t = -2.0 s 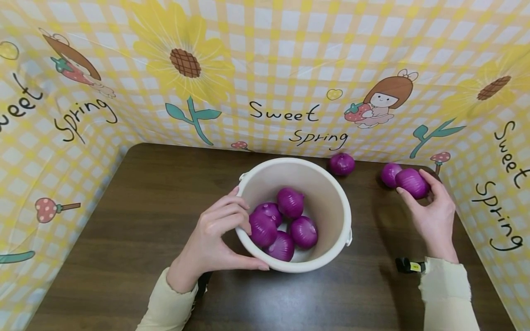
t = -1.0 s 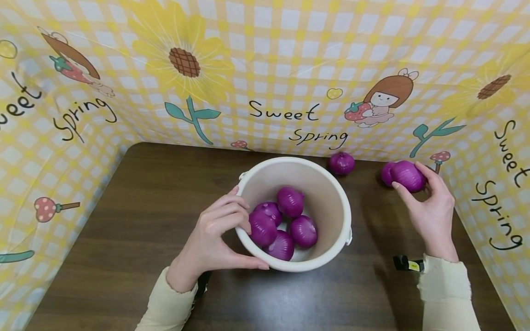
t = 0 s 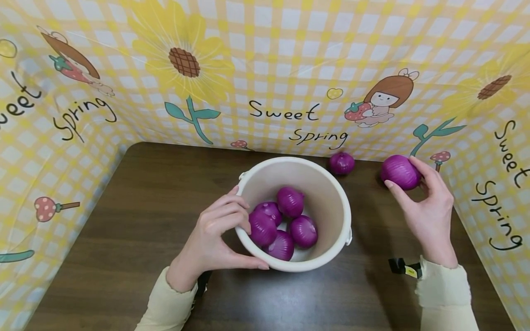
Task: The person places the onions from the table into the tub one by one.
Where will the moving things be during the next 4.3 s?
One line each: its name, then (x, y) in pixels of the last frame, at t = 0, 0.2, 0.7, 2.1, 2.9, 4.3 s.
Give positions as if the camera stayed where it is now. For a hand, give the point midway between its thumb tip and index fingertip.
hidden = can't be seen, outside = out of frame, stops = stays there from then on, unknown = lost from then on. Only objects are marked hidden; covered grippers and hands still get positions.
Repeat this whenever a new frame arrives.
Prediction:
purple onion: (402, 172) (401, 172) (398, 172) (381, 174) (363, 178) (345, 190)
right hand: (387, 170) (386, 170) (384, 171) (367, 175) (349, 180) (334, 192)

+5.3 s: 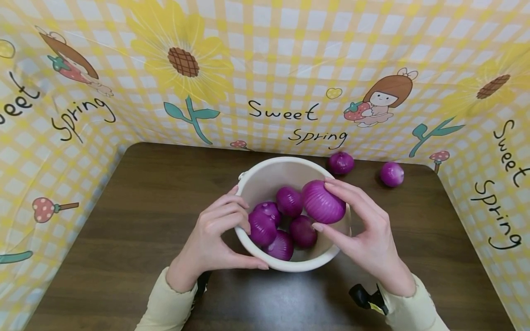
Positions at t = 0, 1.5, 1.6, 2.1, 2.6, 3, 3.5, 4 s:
purple onion: (323, 201) (305, 218) (312, 215) stops
right hand: (311, 204) (296, 212) (295, 211) (302, 208) (308, 205) (312, 202) (321, 199) (334, 196)

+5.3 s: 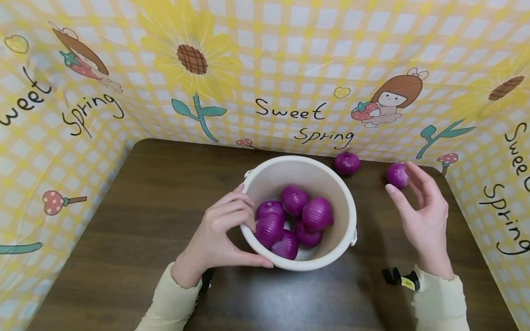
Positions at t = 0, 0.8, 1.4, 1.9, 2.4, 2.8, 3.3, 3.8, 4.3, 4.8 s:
right hand: (388, 175) (405, 164) (401, 164) (396, 170) (393, 173) (394, 171) stops

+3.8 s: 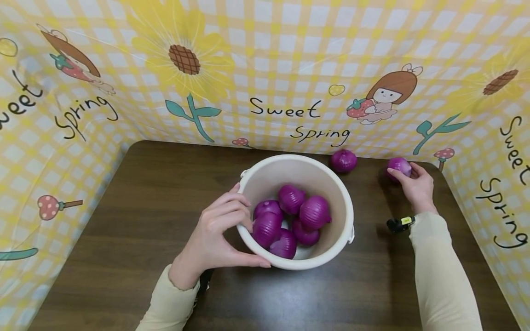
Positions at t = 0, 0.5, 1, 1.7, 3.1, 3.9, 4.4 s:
purple onion with a pale end: (399, 169) (400, 169) (399, 167) (392, 164) (380, 164) (376, 161) (373, 160)
right hand: (391, 165) (390, 165) (390, 164) (384, 159) (371, 160) (367, 158) (364, 159)

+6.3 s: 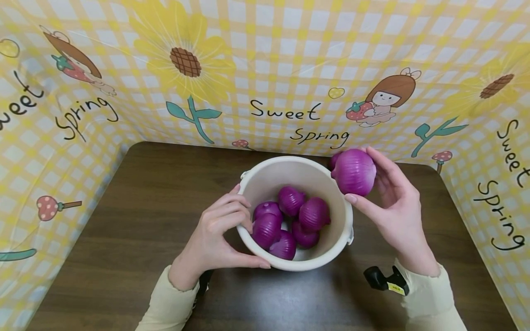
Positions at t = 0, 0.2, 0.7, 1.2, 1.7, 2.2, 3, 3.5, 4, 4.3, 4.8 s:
purple onion with a pale end: (354, 173) (350, 175) (335, 181) (318, 194) (307, 206) (300, 244) stops
right hand: (348, 173) (343, 175) (327, 183) (309, 195) (297, 208) (299, 206) (311, 197) (317, 193) (326, 189) (336, 184) (348, 171)

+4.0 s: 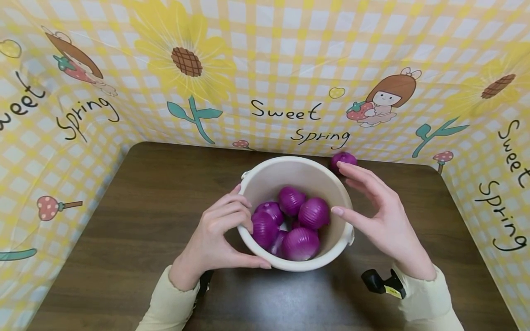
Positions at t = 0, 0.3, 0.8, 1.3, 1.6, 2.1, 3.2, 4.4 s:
right hand: (327, 189) (336, 184) (349, 171) (352, 161) (353, 157) (352, 154) (348, 156) (337, 161)

